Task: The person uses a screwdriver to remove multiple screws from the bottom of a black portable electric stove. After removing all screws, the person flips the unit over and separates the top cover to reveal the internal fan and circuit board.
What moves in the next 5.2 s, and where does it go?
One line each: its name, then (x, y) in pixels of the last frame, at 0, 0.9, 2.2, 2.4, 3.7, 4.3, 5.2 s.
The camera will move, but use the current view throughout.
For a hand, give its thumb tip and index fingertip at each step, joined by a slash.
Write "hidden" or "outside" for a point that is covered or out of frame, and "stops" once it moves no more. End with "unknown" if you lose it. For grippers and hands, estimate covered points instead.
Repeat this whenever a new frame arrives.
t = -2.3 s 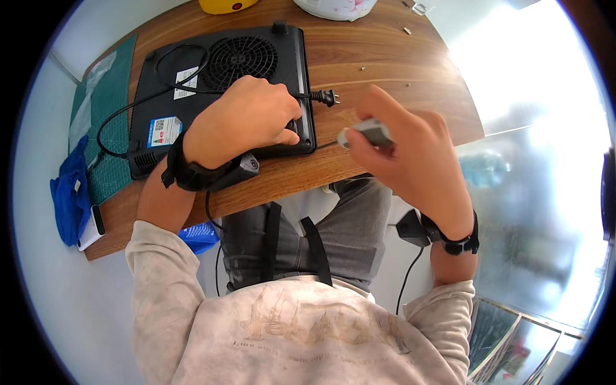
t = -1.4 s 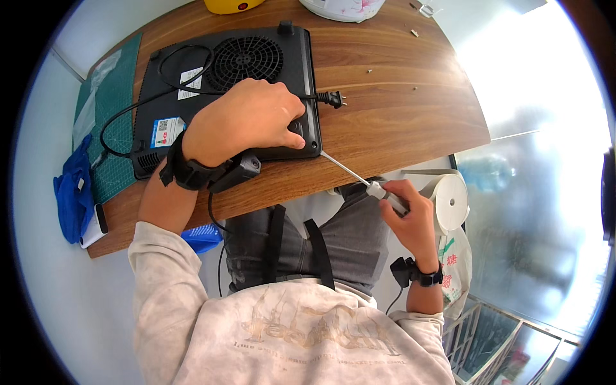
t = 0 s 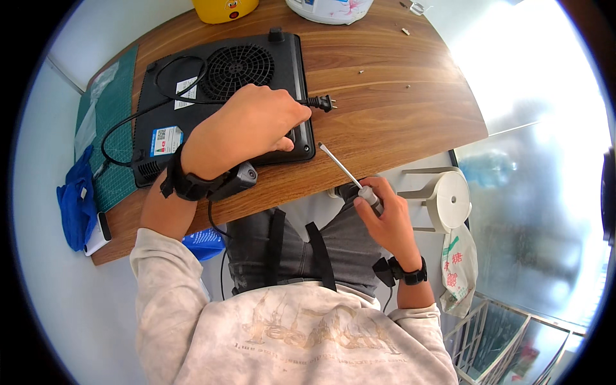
screwdriver with grey and white handle: (362, 189) (357, 192) (343, 192) (344, 191) (394, 108) (394, 110) (392, 118)
small silver screw: (321, 145) (308, 149) (309, 147) (313, 148) (370, 75) (368, 85) (368, 85)
left hand: (288, 146)/(284, 124) (289, 144)/(283, 124) (287, 146)/(279, 124) (288, 147)/(281, 124) (290, 148)/(284, 124) (290, 145)/(284, 123) (174, 102)/(170, 87)
right hand: (356, 201)/(364, 186) (358, 203)/(360, 184) (339, 203)/(344, 188) (342, 202)/(347, 188) (393, 114)/(400, 107) (393, 116)/(400, 109) (386, 131)/(398, 122)

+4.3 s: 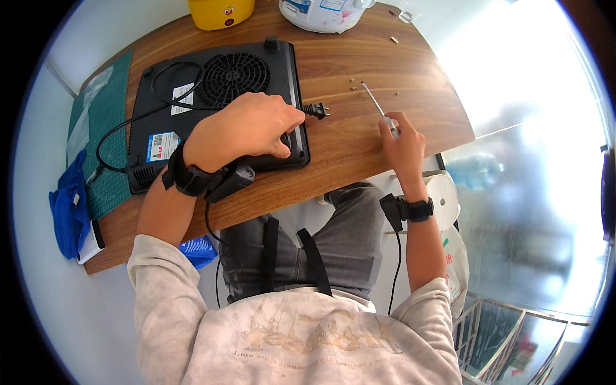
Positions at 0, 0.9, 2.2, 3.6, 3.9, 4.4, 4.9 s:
black portable electric stove: (217, 114) (217, 114) (208, 145) (229, 128) stops
screwdriver with grey and white handle: (384, 116) (382, 125) (302, 90) (388, 169) (381, 172) (369, 161) (371, 148)
left hand: (285, 152)/(280, 130) (173, 107)/(169, 92) (184, 221)/(178, 223) (231, 203)/(225, 177) (258, 167)/(277, 141) (260, 156)/(280, 130) (265, 155)/(282, 126)
right hand: (384, 122)/(390, 115) (377, 137)/(389, 128) (293, 110)/(301, 101) (393, 171)/(403, 152) (380, 170)/(400, 156) (370, 154)/(388, 140) (384, 129)/(394, 126)

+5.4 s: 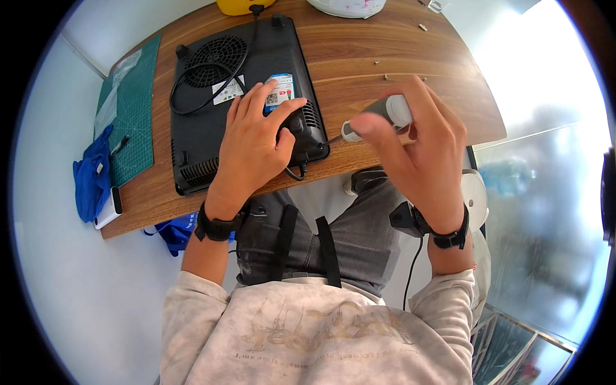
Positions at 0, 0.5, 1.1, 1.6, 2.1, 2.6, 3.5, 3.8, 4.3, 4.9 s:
screwdriver with grey and white handle: (365, 124) (363, 104) (349, 107) (334, 102) (306, 134) (335, 104) (338, 106) (336, 102) (329, 101) (321, 99)
right hand: (350, 113)/(388, 103) (347, 80)/(376, 74) (330, 104)/(357, 77) (314, 89)/(340, 65) (294, 143)/(292, 111) (320, 112)/(333, 79) (319, 108)/(344, 83) (312, 92)/(335, 65) (305, 101)/(318, 75) (311, 106)/(326, 91)

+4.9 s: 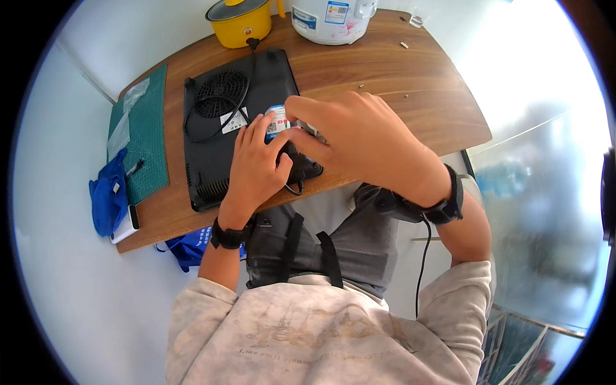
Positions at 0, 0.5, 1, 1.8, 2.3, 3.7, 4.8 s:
screwdriver with grey and white handle: (306, 130) (317, 139) (326, 133) (343, 128) (334, 135) (328, 136) hidden
right hand: (298, 137)/(309, 124) (309, 142)/(317, 119) (309, 140)/(318, 116) (332, 126)/(342, 111) (324, 138)/(335, 117) (321, 146)/(331, 118) (314, 145)/(309, 118)

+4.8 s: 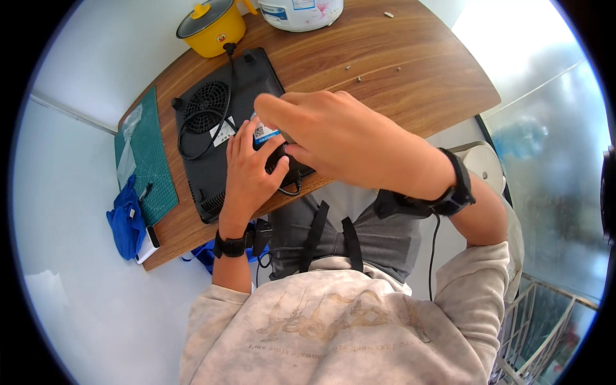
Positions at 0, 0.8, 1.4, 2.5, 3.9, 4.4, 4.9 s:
screwdriver with grey and white handle: hidden (370, 160) (363, 180) (369, 176) (284, 153) (286, 133) (310, 145)
right hand: (293, 147)/(280, 121) (383, 169)/(377, 154) (369, 192)/(366, 175) (383, 189)/(380, 174) (288, 160)/(281, 134) (283, 139)/(276, 110) (300, 154)/(299, 124)

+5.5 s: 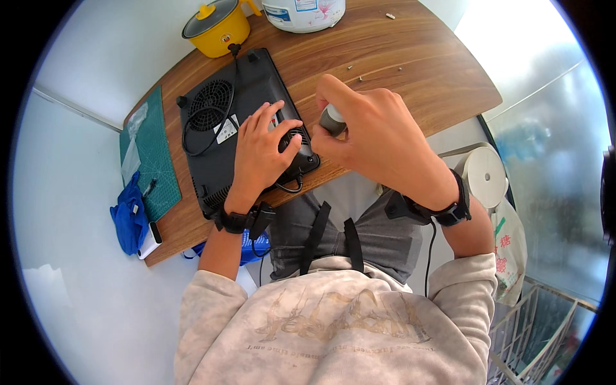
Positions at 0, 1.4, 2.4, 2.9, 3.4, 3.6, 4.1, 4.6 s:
screwdriver with grey and white handle: (329, 125) (335, 119) (313, 143) (301, 122) hidden hidden hidden (290, 134)
right hand: (323, 127)/(330, 108) (313, 118)/(336, 97) (292, 156)/(313, 124) (292, 139)/(298, 111) (293, 136)/(299, 114) (287, 141)/(289, 114) (288, 147)/(277, 117) (294, 159)/(278, 117)

